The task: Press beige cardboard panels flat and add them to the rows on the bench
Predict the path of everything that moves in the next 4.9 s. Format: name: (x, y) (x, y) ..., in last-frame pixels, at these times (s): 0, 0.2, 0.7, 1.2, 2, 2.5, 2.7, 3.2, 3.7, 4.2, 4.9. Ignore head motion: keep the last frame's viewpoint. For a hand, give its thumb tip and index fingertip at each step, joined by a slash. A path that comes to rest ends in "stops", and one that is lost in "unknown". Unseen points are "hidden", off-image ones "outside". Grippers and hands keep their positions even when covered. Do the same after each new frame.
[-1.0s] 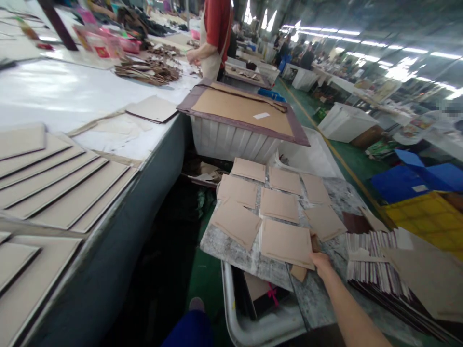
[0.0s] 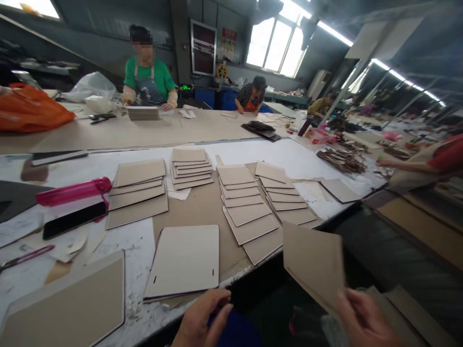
beige cardboard panel: (313, 263) (225, 233) (174, 211) (177, 237) (184, 257) stops
left hand: (228, 311)/(231, 298) (215, 272)/(220, 270) (165, 231)/(168, 249) (143, 249)/(139, 267) (153, 261)/(148, 273) (155, 262)/(151, 271) stops
right hand: (340, 295)/(334, 286) (239, 259)/(235, 251) (172, 242)/(168, 236) (218, 222)/(218, 225) (214, 257)/(218, 262) (214, 259)/(218, 264) (215, 260)/(218, 264) stops

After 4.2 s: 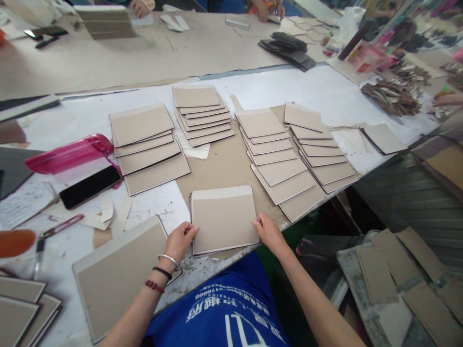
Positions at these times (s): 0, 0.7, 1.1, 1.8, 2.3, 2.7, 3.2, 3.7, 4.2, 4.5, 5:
left hand: (198, 228)/(193, 235) (196, 228)/(193, 234) (196, 228)/(193, 234) (196, 228)/(193, 235) (195, 228)/(193, 234) (195, 228)/(193, 234) (196, 228)/(193, 234) (196, 228)/(193, 235) (199, 231)/(214, 220) (203, 232)/(221, 224) (219, 237)/(222, 219)

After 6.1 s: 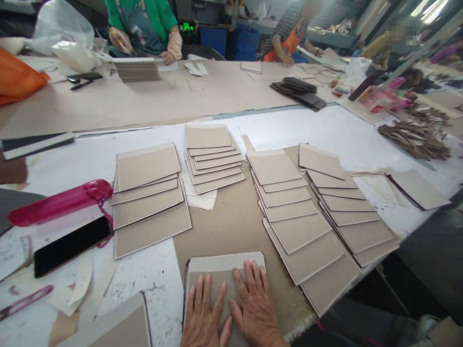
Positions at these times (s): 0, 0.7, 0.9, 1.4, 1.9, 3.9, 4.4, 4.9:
beige cardboard panel: (226, 299) (229, 310) (231, 317) (213, 271) (229, 223) hidden hidden (228, 210)
left hand: (220, 310)/(225, 284) (188, 329)/(188, 304) (184, 326)/(176, 302) (173, 284)/(179, 272) (204, 222)/(204, 222) unknown
right hand: (239, 297)/(235, 272) (268, 303)/(268, 286) (267, 303)/(267, 283) (247, 254)/(241, 252) (252, 209)/(251, 212) outside outside outside

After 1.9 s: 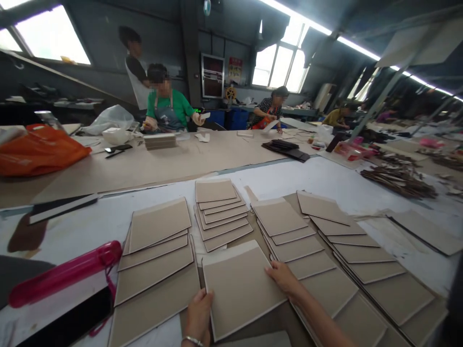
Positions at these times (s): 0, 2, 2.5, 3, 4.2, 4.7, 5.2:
beige cardboard panel: (242, 288) hidden hidden (239, 271) stops
right hand: (265, 268)/(264, 272) outside outside unknown

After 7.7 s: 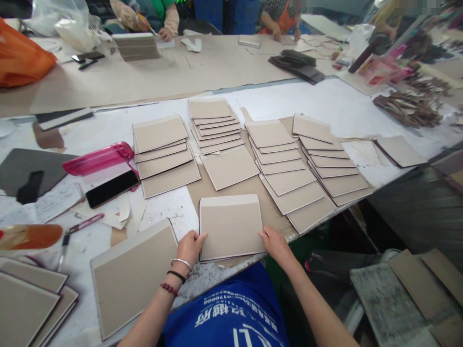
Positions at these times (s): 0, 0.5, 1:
left hand: (204, 234)/(200, 243) (205, 239)/(222, 228) (206, 238)/(224, 229)

